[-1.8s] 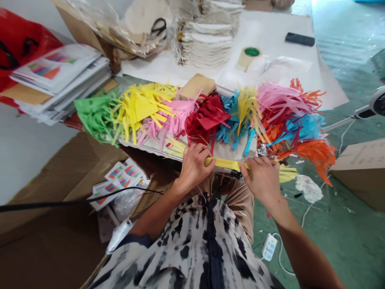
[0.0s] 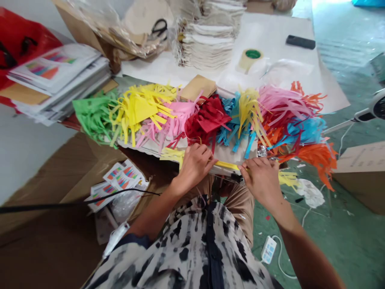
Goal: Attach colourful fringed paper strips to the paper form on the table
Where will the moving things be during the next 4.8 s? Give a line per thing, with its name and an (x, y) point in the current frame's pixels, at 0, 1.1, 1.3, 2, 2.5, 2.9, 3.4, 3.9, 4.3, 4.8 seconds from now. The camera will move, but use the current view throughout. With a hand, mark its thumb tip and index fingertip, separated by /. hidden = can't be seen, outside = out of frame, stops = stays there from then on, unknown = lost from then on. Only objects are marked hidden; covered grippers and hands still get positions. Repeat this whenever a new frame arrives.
yellow fringed paper tassel: (227, 165) (235, 169) (230, 165) (228, 164) (224, 173) (225, 181) (224, 184) (220, 141) (205, 128) (201, 139)
left hand: (217, 160)/(210, 160) (225, 165)/(225, 166) (224, 163)/(223, 163) (216, 157)/(217, 156) (221, 179)/(225, 174) (223, 179)/(227, 176) (240, 153)/(238, 150) (233, 114)/(231, 117) (224, 110)/(221, 115) (219, 118)/(217, 116)
right hand: (241, 165)/(244, 169) (250, 174)/(247, 173) (236, 168)/(234, 168) (243, 164)/(243, 164) (227, 177)/(225, 174) (231, 175)/(227, 174) (246, 140)/(243, 142) (229, 108)/(229, 106) (228, 88)/(231, 85) (232, 73)/(228, 74)

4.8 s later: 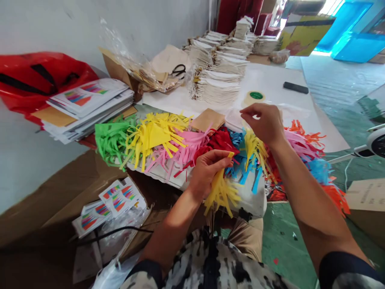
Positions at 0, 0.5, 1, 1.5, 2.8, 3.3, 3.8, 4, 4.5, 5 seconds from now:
yellow fringed paper tassel: (221, 185) (242, 224) (249, 225) (249, 224) hidden (246, 138) (236, 150) stops
stack of green fringed paper: (113, 139) (113, 139) (113, 139) (113, 139) (113, 139) (121, 136) (117, 138) (116, 138) (111, 141) (97, 151)
left hand: (233, 159)/(230, 155) (263, 194)/(257, 188) (272, 220)/(268, 212) (271, 227)/(253, 208) (169, 142)/(172, 144) (100, 129)/(98, 129) (116, 135)/(119, 135) (119, 135)/(124, 130) (113, 135)/(108, 127) (119, 136)/(117, 131)
right hand: (243, 117)/(239, 116) (263, 189)/(260, 183) (274, 221)/(274, 215) (266, 220)/(264, 212) unknown

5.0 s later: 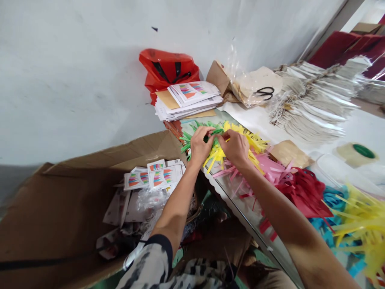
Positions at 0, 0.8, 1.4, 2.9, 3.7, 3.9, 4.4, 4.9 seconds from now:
light green fringed paper sheet: (217, 132) (235, 135) (232, 142) outside outside outside outside outside
stack of green fringed paper: (194, 139) (206, 143) (207, 147) (202, 135) (201, 138) stops
left hand: (215, 134)/(216, 130) (202, 126)/(201, 120) (209, 134)/(210, 127) (208, 136)/(207, 136) unknown
right hand: (219, 135)/(221, 140) (263, 135)/(260, 138) (255, 140)/(254, 142) outside outside outside outside outside

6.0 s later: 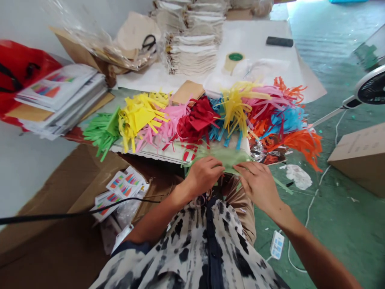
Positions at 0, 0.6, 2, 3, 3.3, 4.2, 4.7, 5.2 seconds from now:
light green fringed paper sheet: (227, 159) (229, 161) (236, 160) (232, 156) (227, 161) stops
left hand: (223, 171)/(224, 170) (221, 159)/(218, 160) (217, 166)/(230, 165) (227, 178)/(234, 163) (219, 176)/(228, 170) (215, 162)/(212, 163) (212, 155)/(208, 157) (218, 162)/(226, 162)
right hand: (240, 175)/(233, 167) (239, 161)/(243, 165) (258, 170)/(254, 169) (239, 170)/(234, 163) (233, 176)/(230, 169) (238, 165)/(238, 166) (239, 162)/(242, 166) (240, 171)/(231, 166)

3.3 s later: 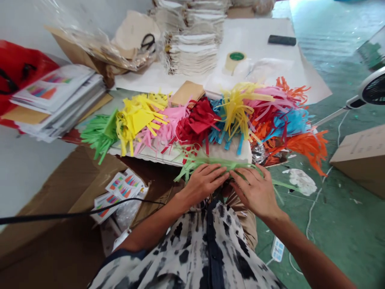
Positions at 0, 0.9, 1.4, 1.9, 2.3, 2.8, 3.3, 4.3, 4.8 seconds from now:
left hand: (220, 181)/(229, 175) (216, 166)/(213, 167) (213, 159)/(208, 160) (219, 167)/(227, 167) (216, 170)/(229, 170) (213, 165)/(219, 164) (226, 167)/(224, 164) (221, 163)/(225, 163) (221, 165)/(223, 165)
right hand: (234, 181)/(231, 173) (239, 169)/(239, 170) (241, 166)/(244, 170) (242, 176)/(232, 170) (242, 181)/(237, 172) (235, 170)/(232, 167) (235, 168)/(233, 166) (238, 171)/(231, 166) (243, 170)/(240, 170)

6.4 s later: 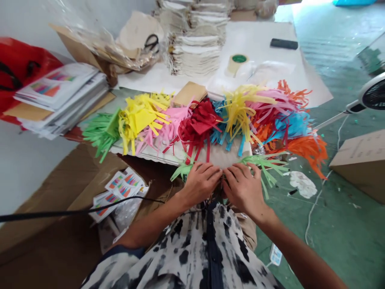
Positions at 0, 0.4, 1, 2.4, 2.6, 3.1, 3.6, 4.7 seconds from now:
light green fringed paper sheet: (223, 169) (223, 172) (203, 180) (180, 162) (184, 163) (180, 171) (185, 175) (199, 181)
left hand: (219, 179)/(223, 174) (217, 177)/(223, 173) (215, 163)/(213, 162) (182, 136)/(185, 140) (182, 140)/(187, 145) (192, 161)/(196, 161) (200, 169)/(201, 167) (218, 175)/(218, 175)
right hand: (226, 179)/(222, 173) (230, 168)/(228, 171) (218, 152)/(218, 155) (219, 85)/(220, 85) (211, 73)/(210, 72) (197, 157)/(197, 156) (208, 162)/(209, 161) (220, 175)/(218, 172)

